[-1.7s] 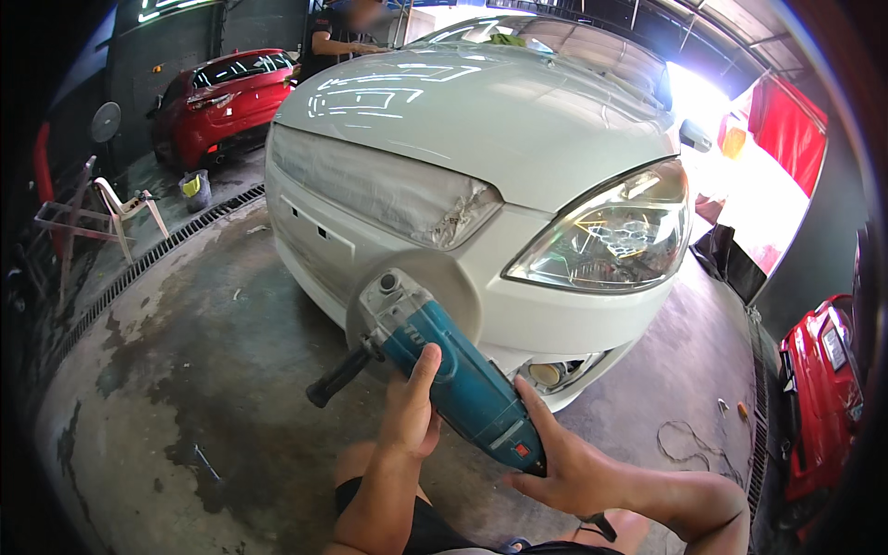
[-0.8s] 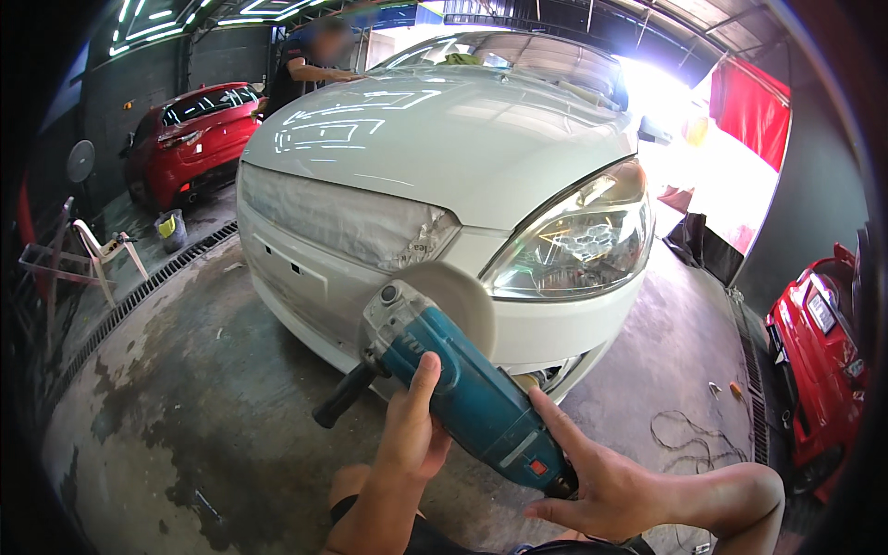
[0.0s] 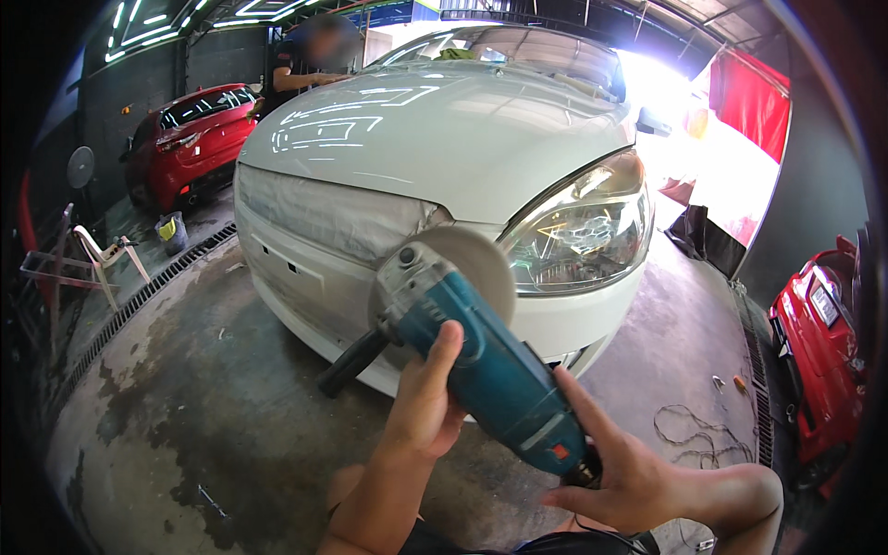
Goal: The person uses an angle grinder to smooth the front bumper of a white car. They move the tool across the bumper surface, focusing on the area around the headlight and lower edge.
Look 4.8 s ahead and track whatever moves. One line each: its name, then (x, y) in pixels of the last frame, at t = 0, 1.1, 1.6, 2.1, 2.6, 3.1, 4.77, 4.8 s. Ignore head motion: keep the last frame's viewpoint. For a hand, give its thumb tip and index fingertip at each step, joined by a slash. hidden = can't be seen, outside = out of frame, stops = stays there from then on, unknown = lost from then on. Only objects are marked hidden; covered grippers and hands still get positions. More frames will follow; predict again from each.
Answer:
teal angle grinder with polishing pad: (451, 322) (490, 356) (446, 382) (407, 328) (424, 311) (438, 363) (363, 355) (363, 354)
left hand: (447, 323)/(475, 322) (518, 367)/(512, 350) (479, 398)/(464, 381) (450, 385)/(428, 345) (461, 369)/(433, 322) (484, 388)/(464, 362) (382, 365)/(384, 357) (379, 362)/(383, 354)
right hand: (546, 501)/(567, 369) (602, 476)/(598, 381) (526, 480)/(542, 405) (390, 426)/(414, 381) (393, 410)/(415, 363) (495, 474)/(511, 410) (447, 473)/(458, 394) (445, 476)/(459, 393)

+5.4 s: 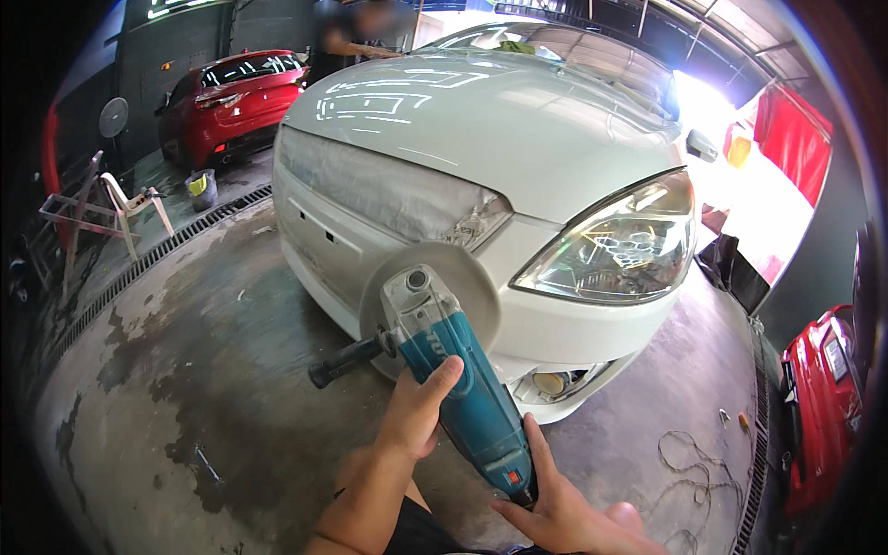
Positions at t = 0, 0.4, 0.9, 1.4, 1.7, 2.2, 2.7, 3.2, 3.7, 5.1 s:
teal angle grinder with polishing pad: (440, 344) (485, 324) (484, 362) (559, 393) (455, 393) (518, 403) (585, 406) (547, 406) (606, 402) (551, 363)
left hand: (453, 359)/(458, 349) (506, 344)/(503, 328) (515, 388)/(504, 365) (588, 445)/(578, 414) (487, 427)/(474, 394) (548, 452)/(538, 418) (628, 468)/(609, 422) (600, 462)/(575, 419) (643, 458)/(609, 412) (594, 422)/(581, 387)
right hand: (491, 501)/(526, 410) (532, 501)/(573, 409) (556, 491)/(581, 415) (569, 471)/(594, 433) (520, 462)/(533, 411) (535, 483)/(564, 437) (607, 528)/(639, 477) (597, 525)/(628, 456) (634, 533)/(664, 472) (569, 494)/(616, 429)

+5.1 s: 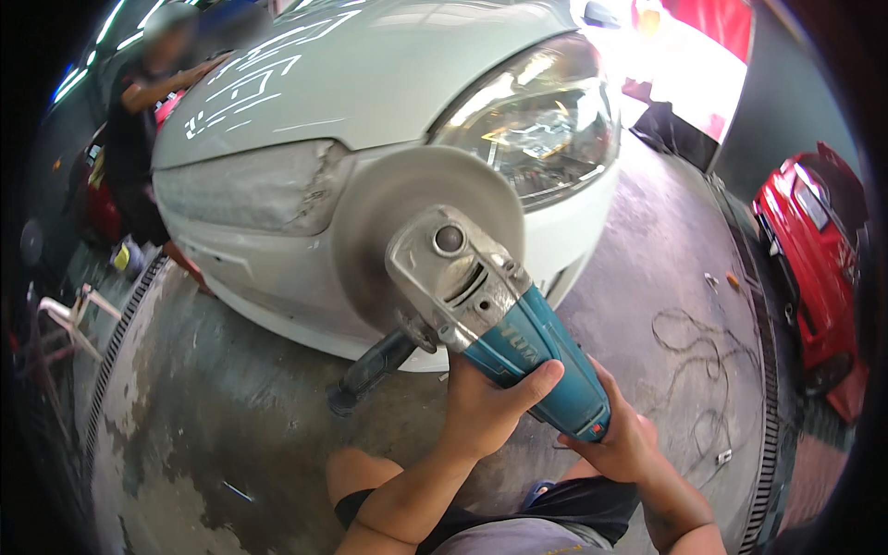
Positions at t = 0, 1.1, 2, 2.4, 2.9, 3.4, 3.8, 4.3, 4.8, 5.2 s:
teal angle grinder with polishing pad: (479, 305) (562, 302) (618, 229) (586, 294) (509, 370) (414, 381) (402, 378) (333, 354) (318, 338) (347, 372)
left hand: (550, 369)/(522, 326) (571, 441)/(521, 395) (617, 397)/(567, 354) (583, 420)/(534, 378) (470, 466)/(432, 424) (385, 457)/(369, 413) (357, 436)/(350, 394) (329, 417)/(317, 374) (267, 398)/(257, 346) (269, 409)/(267, 366)
right hand: (558, 445)/(590, 354) (595, 367)/(590, 315) (669, 281)/(635, 244) (616, 339)/(597, 303) (460, 429)/(497, 376) (346, 413)/(385, 386) (333, 399)/(376, 375) (281, 379)/(339, 356) (265, 361)/(327, 349) (318, 391)/(336, 369)

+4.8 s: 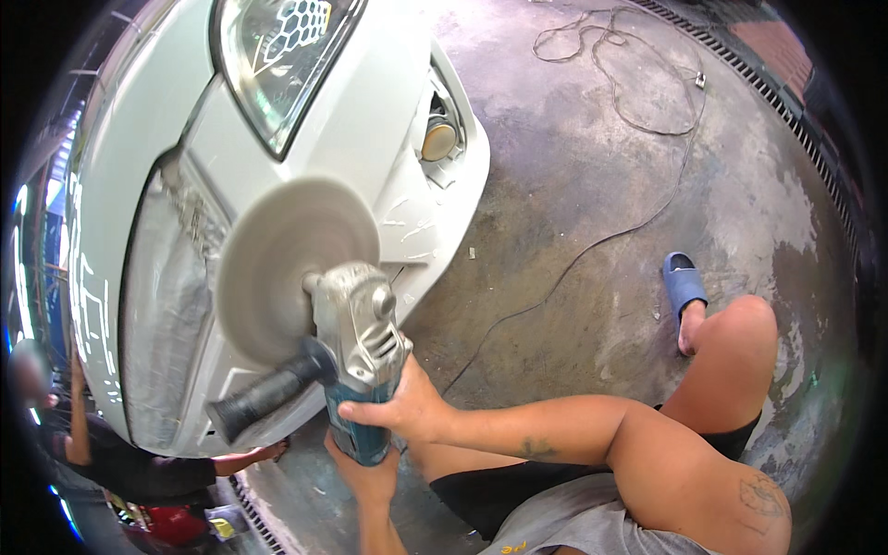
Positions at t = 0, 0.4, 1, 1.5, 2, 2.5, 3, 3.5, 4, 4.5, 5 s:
teal angle grinder with polishing pad: (354, 343) (409, 336) (452, 280) (465, 289) (463, 267) (452, 269) (473, 183) (396, 339) (421, 325) (471, 261) (431, 311)
left hand: (393, 442)/(333, 421) (406, 447)/(358, 421) (479, 411)/(413, 385) (491, 416)/(432, 394) (502, 400)/(441, 381) (485, 421)/(413, 390) (499, 350)/(416, 302) (440, 470)/(369, 443) (459, 461)/(396, 434) (497, 393)/(438, 365) (471, 447)/(395, 421)
right hand: (341, 410)/(369, 335) (410, 374)/(399, 344) (462, 294)/(445, 280) (473, 296)/(467, 281) (473, 267)/(468, 254) (482, 275)/(446, 259) (511, 176)/(440, 181) (417, 369)/(404, 314) (436, 342)/(436, 304) (476, 260)/(474, 250) (446, 320)/(438, 293)

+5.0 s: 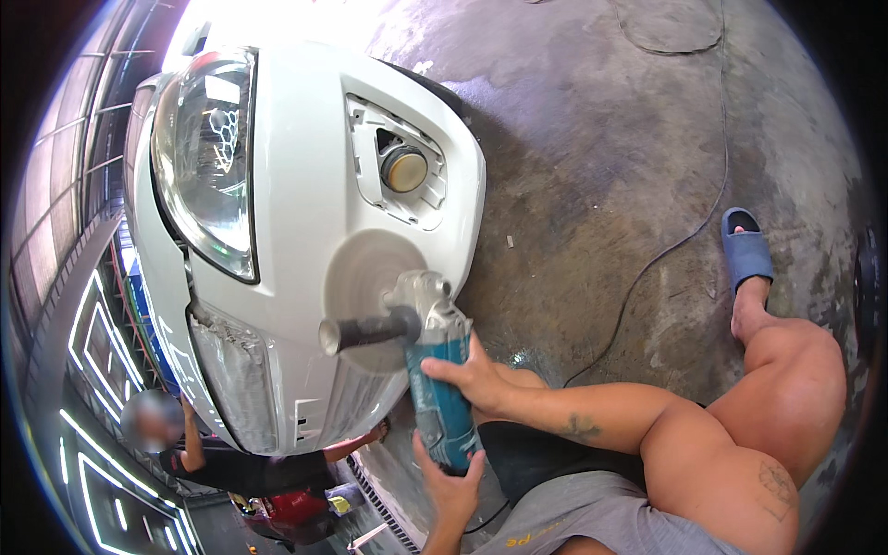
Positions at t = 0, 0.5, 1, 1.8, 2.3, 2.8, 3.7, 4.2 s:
teal angle grinder with polishing pad: (430, 343) (411, 292) (396, 334) (419, 365) (415, 369) (423, 370) (460, 329) (466, 292)
left hand: (481, 454)/(416, 432) (469, 428)/(387, 397) (440, 455)/(374, 428) (429, 456)/(386, 427) (421, 448)/(385, 424) (430, 448)/(392, 423) (483, 428)/(435, 402) (498, 402)/(445, 380)
right hand: (423, 363)/(437, 324) (430, 295)/(391, 292) (400, 367)/(386, 339) (410, 407)/(410, 384) (406, 412)/(404, 384) (413, 411)/(413, 390) (451, 346)/(470, 310) (456, 307)/(470, 279)

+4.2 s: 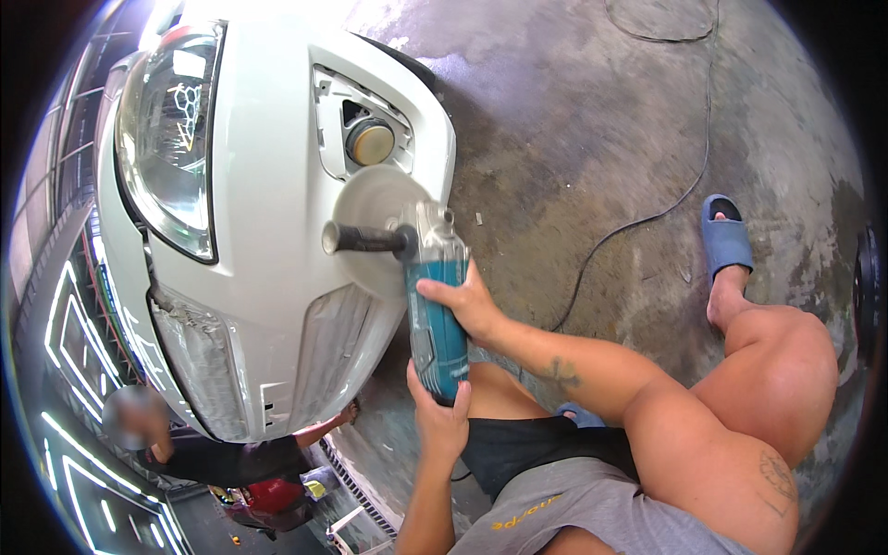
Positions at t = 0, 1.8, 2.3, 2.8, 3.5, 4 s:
teal angle grinder with polishing pad: (431, 271) (425, 281) (421, 269) (418, 286) (451, 262) (454, 236)
left hand: (466, 384)/(411, 361) (472, 407)/(412, 383) (476, 401)/(411, 369) (463, 418)/(400, 388) (474, 375)/(431, 337) (480, 353)/(429, 320)
right hand: (420, 285)/(435, 257) (407, 310)/(427, 270) (407, 281)/(430, 255) (400, 309)/(424, 274) (436, 272)/(464, 249) (435, 244)/(468, 221)

